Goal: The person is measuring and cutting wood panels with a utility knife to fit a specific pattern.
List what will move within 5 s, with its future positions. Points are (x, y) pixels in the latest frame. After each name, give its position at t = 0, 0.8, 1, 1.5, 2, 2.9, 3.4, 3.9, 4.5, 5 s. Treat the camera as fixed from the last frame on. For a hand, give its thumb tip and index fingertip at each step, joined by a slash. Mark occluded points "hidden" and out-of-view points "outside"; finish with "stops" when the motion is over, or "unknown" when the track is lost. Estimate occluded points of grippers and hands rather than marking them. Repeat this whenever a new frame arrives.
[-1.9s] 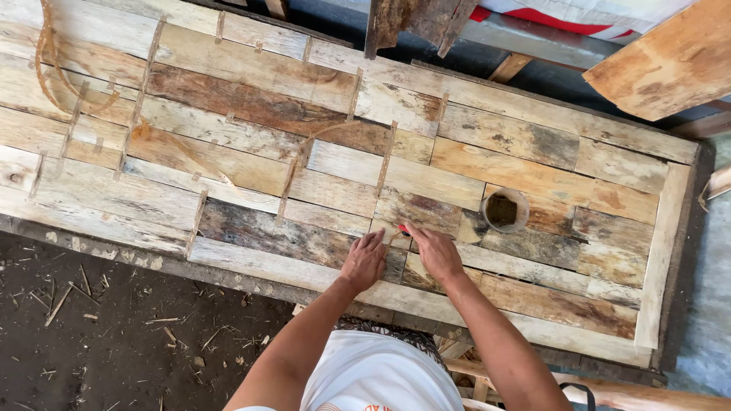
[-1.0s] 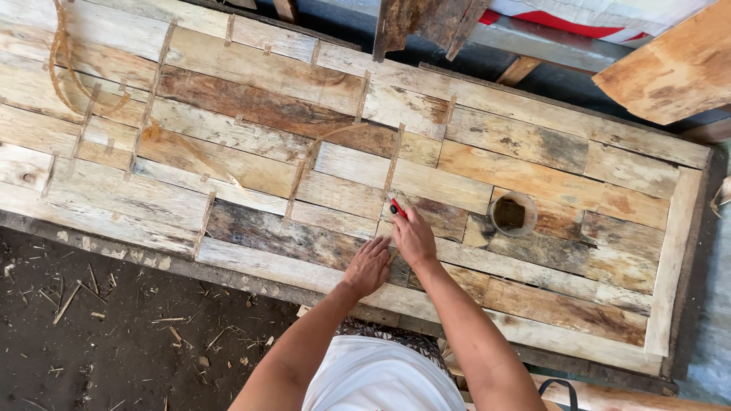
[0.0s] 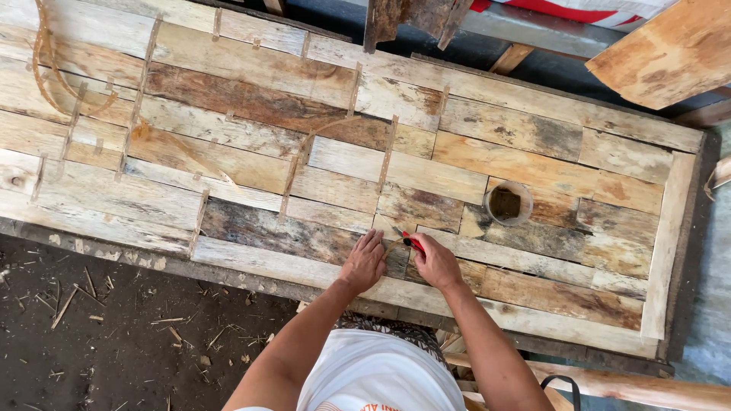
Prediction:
red utility knife: (412, 242) (432, 237) (434, 235) (437, 245) stops
short strip of brown paper tape: (391, 241) (385, 225) (379, 221) (373, 215) (364, 211) (437, 242) (482, 233) (510, 206) stops
left hand: (382, 261)/(380, 251) (377, 245)/(377, 233) (373, 240)/(373, 237) (369, 233)/(367, 238) (362, 228)/(364, 234) (429, 254)/(423, 257) (466, 241)/(461, 246) (499, 214)/(493, 214) (497, 204)/(482, 204) (492, 207)/(482, 201)
right hand: (417, 253)/(412, 237) (432, 247)/(438, 232) (435, 246)/(441, 232) (390, 230)/(394, 227) (424, 224)/(426, 227) (430, 247)/(428, 251) (475, 236)/(470, 238) (515, 214)/(513, 214) (498, 202)/(516, 205) (494, 205)/(520, 203)

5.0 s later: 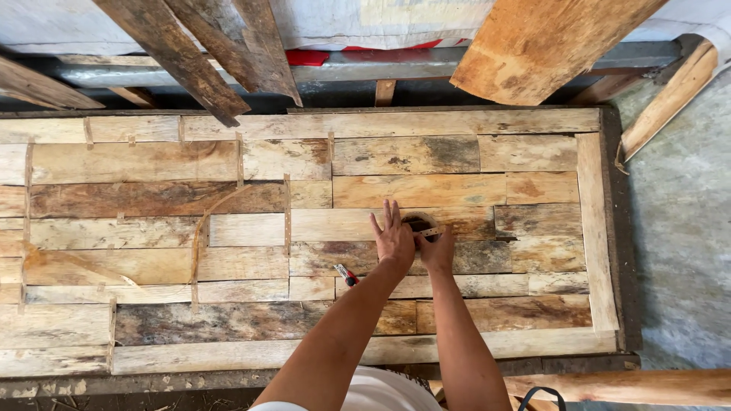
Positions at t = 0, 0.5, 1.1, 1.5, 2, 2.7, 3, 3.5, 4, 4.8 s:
short strip of brown paper tape: (428, 232) (429, 229) (403, 251) (393, 261) (351, 278) (302, 282) stops
left hand: (406, 239)/(398, 233) (412, 239)/(401, 236) (382, 267)/(377, 271) (376, 277)/(369, 284) (340, 299)/(337, 303) (304, 302)/(306, 308) stops
right hand: (414, 232)/(441, 224) (421, 227)/(434, 231) (436, 226)/(445, 228) (407, 246)/(411, 246) (358, 258)/(364, 256) (295, 263)/(302, 261) (297, 260)/(303, 258) (294, 259)/(302, 257) (300, 255)/(306, 250) (298, 257)/(315, 258)

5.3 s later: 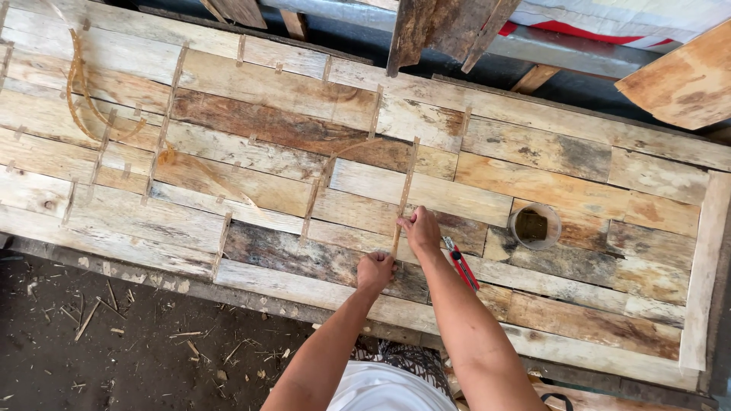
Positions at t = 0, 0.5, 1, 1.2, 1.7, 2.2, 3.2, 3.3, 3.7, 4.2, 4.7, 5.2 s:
left hand: (391, 257)/(392, 264) (391, 256)/(392, 262) (391, 256)/(392, 263) (392, 256)/(392, 262) (391, 257)/(392, 264) (391, 255)/(391, 262) (379, 248)/(382, 223) (380, 250)/(383, 222) (379, 249)/(382, 221) stops
right hand: (395, 220)/(415, 220) (393, 227)/(413, 220) (394, 229)/(414, 219) (393, 233)/(412, 220) (391, 238)/(412, 222) (394, 232)/(411, 220) (389, 239)/(408, 244) (390, 238)/(408, 243) (400, 218)/(417, 224) (391, 226)/(416, 223) (391, 219)/(416, 224) (400, 216)/(413, 223)

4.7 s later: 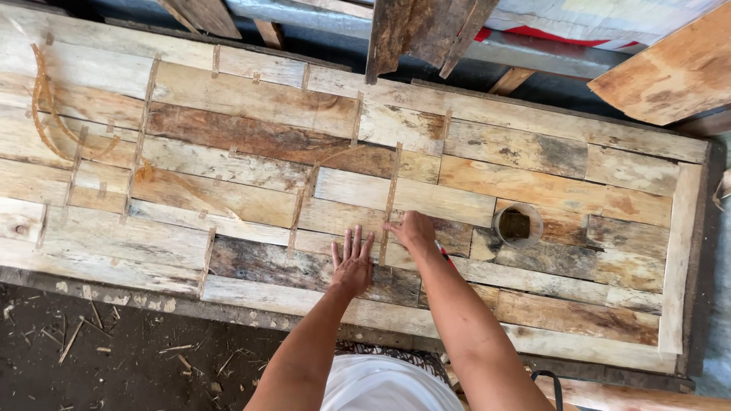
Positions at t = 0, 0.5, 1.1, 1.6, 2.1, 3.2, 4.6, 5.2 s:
clear plastic cup with brown sponge: (519, 225) (519, 225) (519, 225) (513, 227) (454, 225) stops
left hand: (369, 259)/(371, 232) (367, 258)/(370, 232) (367, 264)/(370, 234) (359, 274)/(347, 249) (359, 279)/(349, 252) (380, 253)/(374, 244) (376, 259)/(374, 245) (372, 259)/(372, 246)
right hand: (380, 229)/(406, 233) (389, 226)/(403, 232) (494, 256)/(508, 248) (501, 247)/(505, 245) (434, 243)/(445, 232) (383, 288)/(388, 268) (398, 275)/(383, 247) (397, 267)/(394, 240)

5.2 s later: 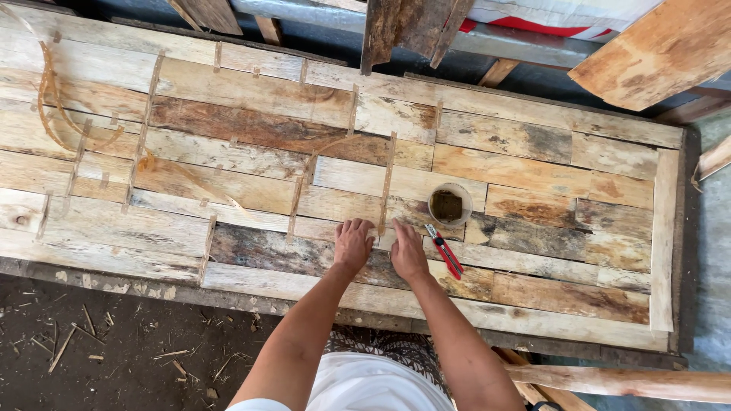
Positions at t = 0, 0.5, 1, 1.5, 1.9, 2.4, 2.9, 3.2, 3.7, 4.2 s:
right hand: (397, 246)/(393, 220) (403, 249)/(380, 226) (402, 233)/(397, 206) (389, 216)/(403, 215) (379, 235)/(399, 219) (380, 256)/(395, 227) (378, 248)/(395, 227) (381, 235)/(398, 228) (376, 241)/(399, 228) (376, 228)/(398, 223)

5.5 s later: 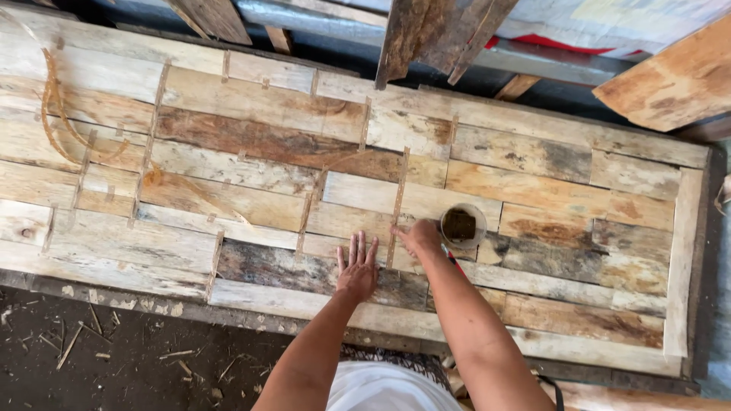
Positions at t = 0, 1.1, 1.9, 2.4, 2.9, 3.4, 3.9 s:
red utility knife: (453, 261) (453, 261) (450, 267) (458, 264) (476, 234) (532, 243) (539, 248)
clear plastic cup with brown sponge: (463, 225) (463, 225) (463, 225) (463, 225) (463, 225) (526, 227) (551, 233)
left hand: (376, 266)/(374, 237) (378, 266)/(375, 235) (386, 272)/(384, 251) (410, 276)/(413, 272) (411, 272)/(415, 263) (427, 262)/(428, 254) (442, 262)/(444, 254)
right hand: (387, 232)/(410, 248) (385, 272)/(405, 246) (452, 289)/(463, 273) (462, 282)/(471, 271) (475, 234)/(477, 237) (527, 243)/(534, 241) (548, 252)/(558, 254)

